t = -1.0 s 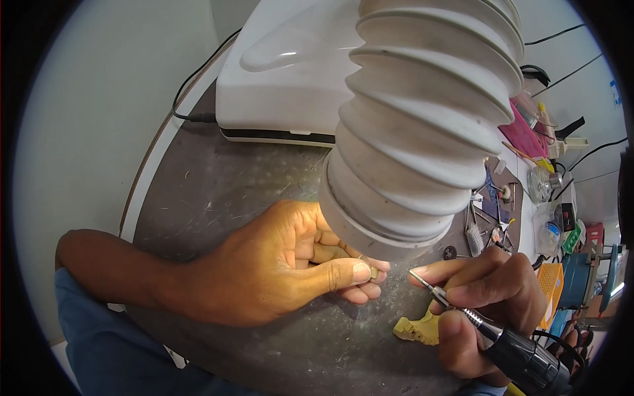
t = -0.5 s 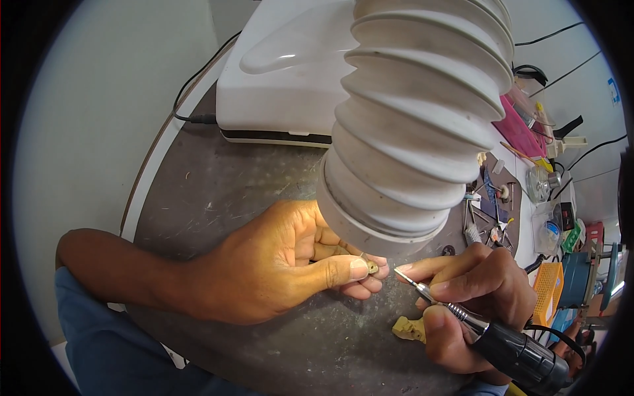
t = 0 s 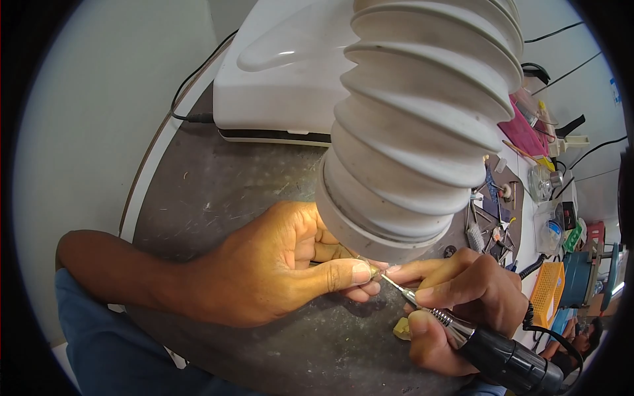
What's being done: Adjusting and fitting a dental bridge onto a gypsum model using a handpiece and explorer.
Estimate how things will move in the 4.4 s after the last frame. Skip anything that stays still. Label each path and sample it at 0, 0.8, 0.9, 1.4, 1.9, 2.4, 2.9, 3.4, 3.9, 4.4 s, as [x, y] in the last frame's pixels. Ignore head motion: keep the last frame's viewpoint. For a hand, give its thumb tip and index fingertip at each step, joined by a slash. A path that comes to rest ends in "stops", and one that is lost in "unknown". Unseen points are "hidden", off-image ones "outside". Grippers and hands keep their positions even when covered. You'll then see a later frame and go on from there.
black rotary handpiece: [480, 345] [453, 340] [464, 343] [578, 318] [512, 271] [524, 267] stops
small dental crown: [375, 270] [367, 278] [371, 280] [329, 259] [322, 245] hidden hidden hidden hidden [461, 291]
yellow horseshoe-shaped gypsum model: [403, 328] [403, 328] [403, 328] [403, 328] [403, 328] [403, 328] [403, 328] [403, 328] [431, 308] [421, 311]
left hand: [376, 274]/[393, 256] [366, 275]/[380, 258] [371, 282]/[386, 263] [342, 267]/[344, 261] [342, 262]/[334, 246] [373, 290]/[398, 228] [418, 316]/[439, 274] [397, 323]/[412, 308] [382, 332]/[409, 309] [383, 329]/[458, 293]
right hand: [400, 323]/[423, 296] [380, 312]/[399, 291] [387, 316]/[405, 296] [554, 316]/[551, 319] [500, 288]/[513, 276] [449, 329]/[463, 308] [434, 335]/[440, 322] [465, 304]/[468, 295] [462, 305]/[469, 300] [486, 287]/[495, 276]

